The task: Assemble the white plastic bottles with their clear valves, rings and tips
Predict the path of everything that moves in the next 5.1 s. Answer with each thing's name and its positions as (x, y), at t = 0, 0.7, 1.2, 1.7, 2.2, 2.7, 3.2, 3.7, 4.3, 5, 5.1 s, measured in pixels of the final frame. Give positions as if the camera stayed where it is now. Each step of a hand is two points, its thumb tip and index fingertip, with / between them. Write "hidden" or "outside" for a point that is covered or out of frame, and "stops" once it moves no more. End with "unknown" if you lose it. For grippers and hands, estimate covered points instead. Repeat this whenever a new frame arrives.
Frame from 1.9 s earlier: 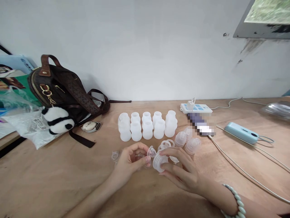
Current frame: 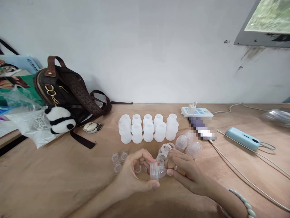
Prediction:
clear silicone nipple tip: (161, 171) (169, 172) (170, 168) (172, 167) (171, 166) (171, 166) (175, 162) (178, 157) (175, 150) (178, 159) (178, 160)
translucent screw ring: (155, 171) (161, 171) (163, 167) (164, 165) (163, 165) (163, 163) (165, 160) (169, 154) (170, 149) (171, 158) (171, 159)
white plastic bottle: (126, 119) (126, 119) (126, 119) (126, 119) (126, 119) (117, 120) (114, 125) (140, 146) (150, 159) stops
left hand: (161, 187)/(155, 166) (109, 141)/(110, 125) (103, 138)/(103, 125) (94, 122)/(98, 112) (118, 126)/(120, 118) (120, 125)/(112, 119) (110, 117)/(116, 114) (136, 134)/(147, 134) (152, 152)/(152, 151) (155, 162)/(153, 153) (157, 166)/(156, 154)
right hand: (168, 169)/(172, 177) (163, 183)/(160, 166) (164, 178)/(161, 161) (165, 173)/(163, 158) (164, 174)/(162, 159) (164, 173)/(163, 158) (165, 168)/(164, 154) (170, 160)/(169, 147) (173, 156)/(169, 145) (170, 162)/(168, 151) (171, 158)/(170, 153)

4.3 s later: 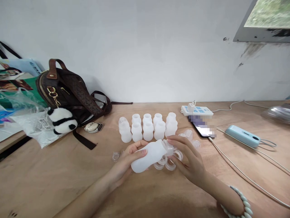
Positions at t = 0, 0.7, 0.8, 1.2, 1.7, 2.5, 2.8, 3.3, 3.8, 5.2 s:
clear silicone nipple tip: (173, 148) (176, 157) (176, 158) (173, 152) (175, 158) (176, 160) (174, 159) (170, 146) (179, 154) (179, 159)
translucent screw ring: (168, 147) (169, 156) (169, 157) (166, 152) (168, 155) (171, 160) (168, 157) (161, 149) (169, 156) (170, 159)
white plastic bottle: (148, 156) (149, 156) (149, 158) (148, 154) (150, 156) (156, 165) (150, 161) (143, 156) (149, 161) (152, 164)
clear dome cap: hidden hidden hidden hidden hidden hidden hidden (189, 134) (179, 154) (179, 159)
left hand: (150, 150)/(151, 149) (154, 160)/(152, 151) (156, 163)/(155, 152) (154, 159)/(153, 149) (155, 161)/(154, 150) (157, 176)/(159, 165) (153, 169)/(155, 158) (148, 160)/(148, 150) (154, 168)/(154, 156) (157, 172)/(156, 160)
right hand: (172, 153)/(167, 143) (168, 160)/(166, 149) (170, 156)/(169, 151) (167, 154)/(166, 150) (170, 150)/(167, 136) (168, 159)/(170, 160) (175, 149)/(171, 147) (187, 130)/(190, 131) (181, 155)/(174, 149) (164, 169)/(162, 153)

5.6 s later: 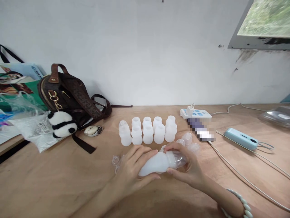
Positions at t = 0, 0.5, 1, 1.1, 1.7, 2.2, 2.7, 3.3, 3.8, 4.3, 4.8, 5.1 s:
clear silicone nipple tip: (179, 159) (125, 125) (119, 128) (120, 128) (123, 128) stops
translucent screw ring: (171, 160) (125, 130) (120, 133) (121, 133) (124, 132) stops
white plastic bottle: (154, 164) (125, 141) (123, 140) (124, 140) (127, 138) stops
clear dome cap: (180, 159) (125, 125) (119, 128) (120, 128) (123, 128) stops
capped white plastic bottle: (125, 133) (125, 129) (125, 125) (125, 124) (125, 120) stops
clear silicone nipple tip: (116, 160) (116, 160) (116, 160) (116, 160) (116, 160) (113, 156) (154, 156) (160, 158) (163, 162) (164, 169) (162, 170) (164, 155)
translucent screw ring: hidden (162, 161) (162, 161) (162, 161) (162, 161) (162, 160) (167, 164) (159, 158) (160, 162) (158, 169) (154, 171) (157, 156)
left hand: (159, 173)/(157, 153) (127, 145)/(125, 136) (126, 144)/(122, 137) (126, 143)/(122, 137) (123, 140)/(120, 136) (115, 155)/(117, 153) (156, 161)/(157, 155) (161, 165)/(159, 151) (165, 171)/(162, 155) (161, 177)/(158, 164) (157, 183)/(153, 164) (162, 162)/(157, 151)
right hand: (165, 169)/(166, 151) (176, 159)/(173, 137) (173, 160)/(170, 142) (173, 160)/(170, 142) (165, 158)/(161, 152) (163, 164)/(158, 156) (167, 167)/(163, 155) (161, 165)/(158, 155) (168, 161)/(164, 164) (166, 164)/(168, 173) (172, 166)/(170, 175) (164, 163)/(162, 148)

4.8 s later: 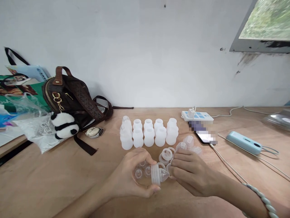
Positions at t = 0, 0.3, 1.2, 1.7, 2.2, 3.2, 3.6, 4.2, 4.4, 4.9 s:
clear silicone nipple tip: (164, 174) (165, 160) (168, 156) (173, 151) (166, 160) (183, 148) (184, 138) (179, 139) stops
translucent screw ring: (155, 175) (159, 160) (161, 155) (165, 149) (160, 164) (175, 148) (177, 137) (174, 138) (174, 140) (173, 138)
white plastic bottle: (138, 138) (138, 138) (139, 139) (146, 152) (144, 189) (152, 154) (156, 138) (155, 140) stops
left hand: (158, 188)/(154, 168) (164, 166)/(158, 154) (140, 138)/(142, 133) (151, 145)/(155, 141) (164, 175)/(163, 144) (148, 134)/(157, 138) (150, 132)/(152, 138) (154, 139)/(150, 135) (155, 141)/(149, 135) (153, 139)/(148, 138)
right hand: (174, 170)/(172, 179) (165, 167)/(163, 151) (165, 161)/(161, 152) (169, 156)/(165, 144) (167, 169)/(156, 156) (168, 157)/(170, 141) (173, 144)/(174, 132) (172, 138)/(172, 135) (171, 137)/(176, 143) (171, 137)/(167, 127)

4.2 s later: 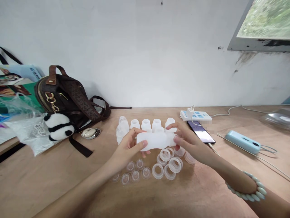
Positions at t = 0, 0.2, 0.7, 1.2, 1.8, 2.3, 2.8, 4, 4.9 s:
clear silicone nipple tip: (177, 140) (177, 142) (177, 140) (180, 139) (175, 148) (168, 141) (174, 140) (179, 158) (177, 143)
translucent screw ring: (171, 140) (171, 142) (170, 140) (174, 142) (168, 150) (160, 143) (167, 143) (169, 159) (170, 148)
white plastic bottle: (152, 141) (152, 142) (152, 142) (156, 148) (152, 154) (147, 147) (150, 149) (153, 163) (156, 159)
clear dome cap: hidden hidden hidden (181, 151) (180, 148) (180, 146) (175, 140) (180, 158) (178, 143)
left hand: (151, 141)/(147, 136) (151, 143)/(146, 136) (150, 140)/(145, 139) (155, 161)/(149, 147) (156, 164)/(156, 153) (146, 154)/(149, 143) (149, 156)/(150, 144) (151, 172)/(154, 161) (152, 158)/(148, 141)
right hand: (170, 139)/(169, 136) (169, 138)/(174, 144) (169, 138)/(164, 128) (169, 138)/(170, 139) (172, 141)/(167, 141) (180, 142)/(186, 143) (174, 144)/(171, 138) (168, 182)/(166, 155) (166, 158)/(168, 142)

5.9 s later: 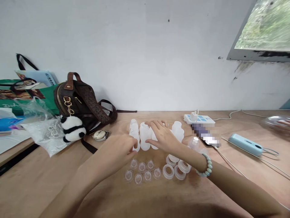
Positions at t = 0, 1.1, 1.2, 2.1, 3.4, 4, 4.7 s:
white plastic bottle: (145, 142) (151, 139) stops
clear silicone nipple tip: (134, 164) (142, 158) (149, 155) (171, 152) (176, 166) (178, 160) (171, 159)
translucent screw ring: hidden (176, 145) (176, 146) (171, 151) (169, 164) (171, 158) (171, 160)
left hand: (131, 149)/(132, 156) (135, 155)/(143, 159) (145, 156)/(150, 159) (178, 159)/(175, 157) (175, 177)/(166, 160) (179, 165)/(171, 158) (166, 155)/(167, 154)
right hand: (146, 139)/(145, 127) (176, 148)/(177, 151) (175, 150)/(177, 153) (171, 161)/(173, 151) (184, 164)/(189, 173) (170, 167)/(168, 155) (173, 163)/(169, 160)

